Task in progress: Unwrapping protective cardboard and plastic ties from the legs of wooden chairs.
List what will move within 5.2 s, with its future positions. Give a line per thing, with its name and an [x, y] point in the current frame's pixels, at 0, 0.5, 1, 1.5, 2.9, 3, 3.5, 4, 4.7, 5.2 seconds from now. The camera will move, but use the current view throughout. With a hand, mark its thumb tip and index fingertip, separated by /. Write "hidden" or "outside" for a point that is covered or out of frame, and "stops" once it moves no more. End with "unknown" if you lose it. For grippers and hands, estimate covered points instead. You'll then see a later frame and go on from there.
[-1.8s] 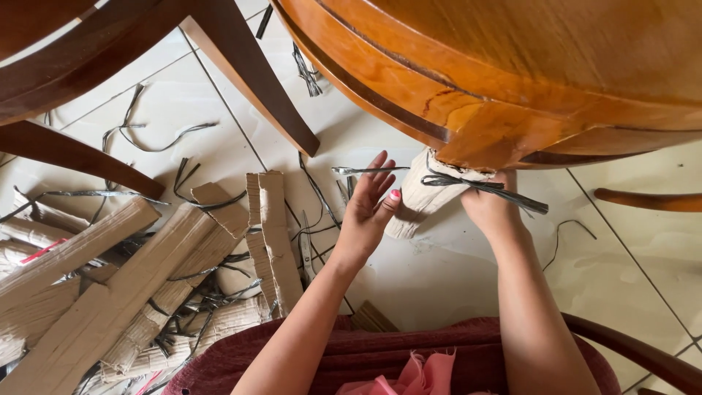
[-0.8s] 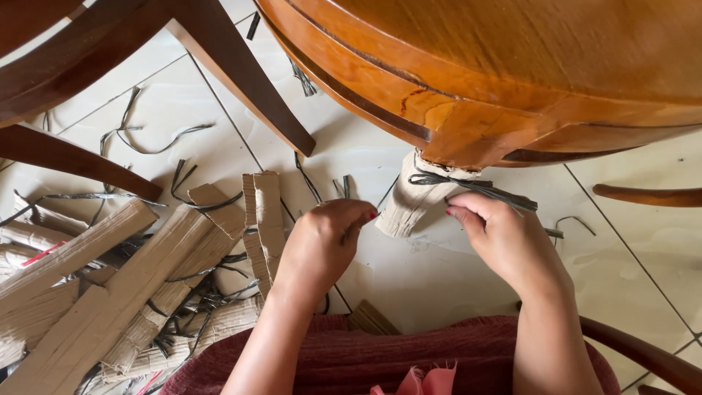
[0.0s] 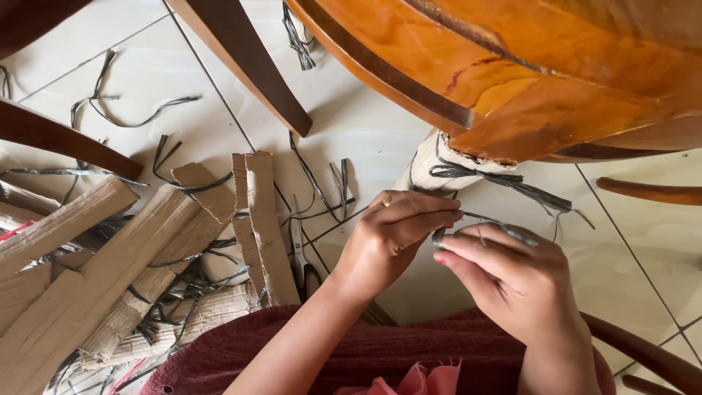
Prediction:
black plastic tie strip: [458, 216] [450, 211] [448, 211] [450, 222] [426, 195] [427, 196] [451, 192] [465, 202] [457, 195] [446, 194]
left hand: [443, 223]/[455, 219] [441, 225]/[447, 225] [445, 230]/[448, 236] [443, 223]/[449, 228] [390, 185]/[403, 189] [412, 199]/[401, 184] [455, 201]/[446, 198] [447, 202]/[458, 196] [447, 201]/[453, 194] [448, 198]/[448, 193]
right hand: [446, 251]/[446, 237] [462, 212]/[455, 210] [455, 217]/[443, 210] [474, 205]/[462, 220] [456, 191]/[467, 190] [452, 191]/[463, 191] [464, 197]/[470, 201] [496, 239]/[493, 240] [481, 192]/[478, 192] [457, 194]/[458, 195]

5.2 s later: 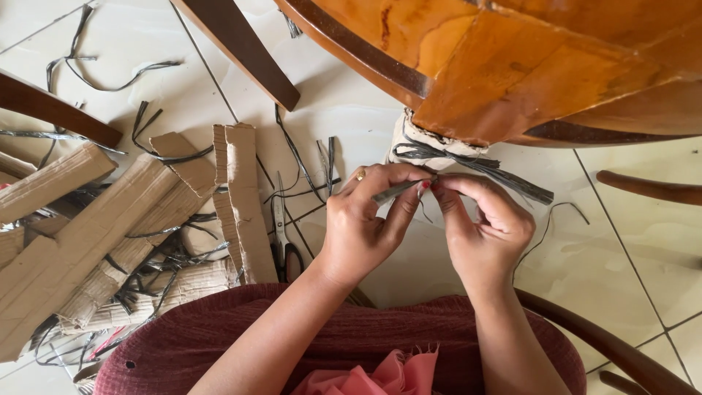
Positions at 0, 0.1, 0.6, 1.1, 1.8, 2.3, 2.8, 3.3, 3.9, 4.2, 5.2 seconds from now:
black plastic tie strip: [432, 179] [432, 181] [439, 182] [434, 180] [429, 184] [429, 183] [426, 179] [425, 175] [401, 171] stops
black plastic tie strip with frayed end: [297, 155] [297, 155] [297, 155] [297, 155] [297, 155] [297, 155] [297, 155] [297, 155] [297, 155] [297, 155] [358, 188]
left hand: [425, 183]/[425, 178] [423, 186]/[423, 184] [416, 212]/[430, 188] [426, 179]/[412, 175] [411, 183]/[408, 183] [408, 182]/[408, 185] [390, 185]/[389, 202] [381, 177]/[372, 198] [417, 338]/[411, 328] [428, 332]/[418, 319] [342, 228]/[342, 211]
right hand: [439, 179]/[439, 181] [449, 183]/[441, 183] [442, 180]/[435, 178] [442, 187]/[437, 186] [433, 190]/[433, 187] [437, 188]/[434, 184] [452, 165]/[452, 178] [451, 155]/[468, 161] [340, 238]/[343, 231] [315, 234]/[308, 203] [522, 202]/[515, 206]

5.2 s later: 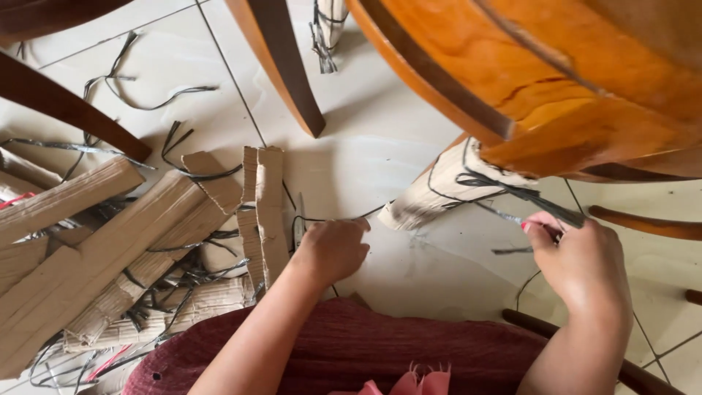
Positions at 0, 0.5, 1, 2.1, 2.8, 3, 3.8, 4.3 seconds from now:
black plastic tie strip with frayed end: [378, 210] [399, 165] [388, 182] [432, 233] [437, 238] stops
left hand: [366, 246]/[364, 231] [393, 190]/[400, 187] [356, 167]/[373, 163] [422, 242]/[427, 246] [420, 240]/[434, 239] [431, 242]/[431, 242] [432, 251]/[428, 262] [435, 257]/[434, 260]
right hand: [536, 227]/[528, 230] [477, 188]/[481, 168] [453, 176]/[449, 163] [444, 258]/[433, 260] [453, 243]/[440, 232] [450, 236]/[438, 230] [439, 252]/[420, 234] [448, 218]/[439, 241]

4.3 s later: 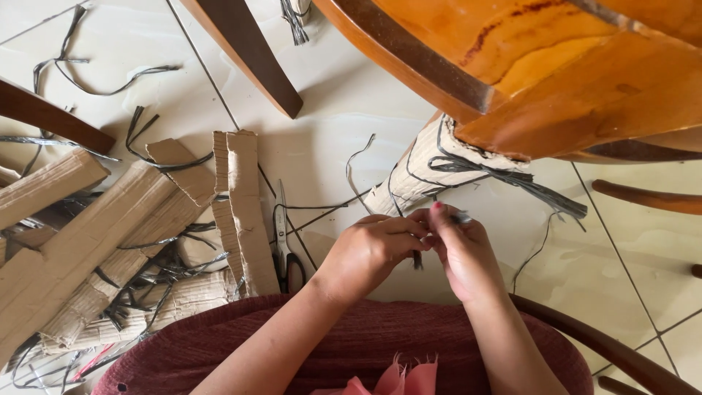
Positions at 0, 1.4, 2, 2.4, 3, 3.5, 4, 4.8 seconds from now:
black plastic tie strip with frayed end: [423, 228] [407, 211] [430, 202] [428, 203] [424, 202] [426, 198] [427, 199] [423, 210]
left hand: [419, 248]/[419, 251] [363, 190]/[370, 197] [408, 204]/[409, 203] [412, 204]/[412, 203] [419, 206]/[417, 205] stops
right hand: [434, 204]/[425, 229] [465, 183]/[457, 205] [459, 217]/[459, 228] [451, 216]/[449, 222] [436, 200]/[439, 212] [437, 183]/[451, 207] [445, 205]/[442, 212] [428, 210]/[425, 206]

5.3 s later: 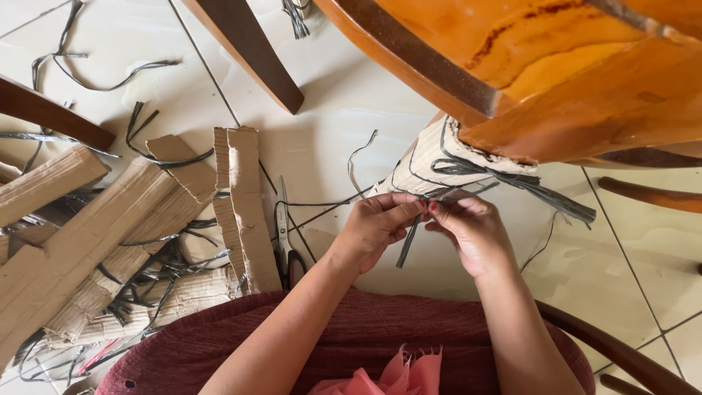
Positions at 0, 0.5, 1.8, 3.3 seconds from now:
left hand: [422, 204]/[420, 201] [428, 208]/[422, 203] [418, 208]/[417, 200] [406, 200]/[410, 203]
right hand: [427, 204]/[431, 202] [425, 205]/[427, 200] [428, 202]/[431, 202] [441, 208]/[441, 204]

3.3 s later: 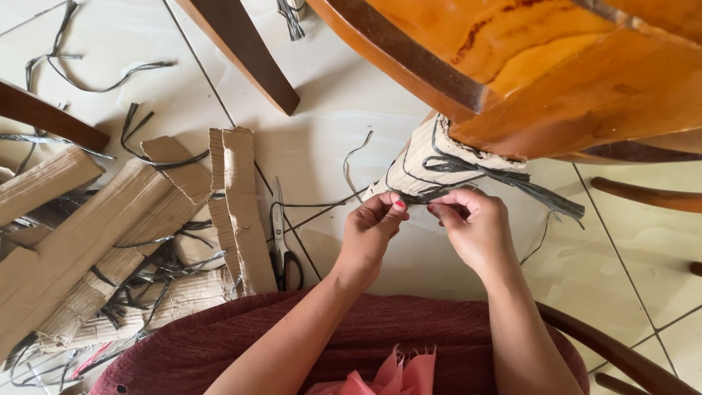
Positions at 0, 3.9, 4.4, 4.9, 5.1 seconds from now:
black plastic tie strip with frayed end: [416, 200] hidden hidden [402, 192] [402, 192]
tangled bunch of black plastic ties: [145, 279] [145, 279] [163, 271] [243, 269] [299, 241]
right hand: [436, 208]/[436, 204] [197, 284]/[184, 274] [202, 265]/[192, 269] [315, 266]/[308, 269] [344, 272]/[342, 263]

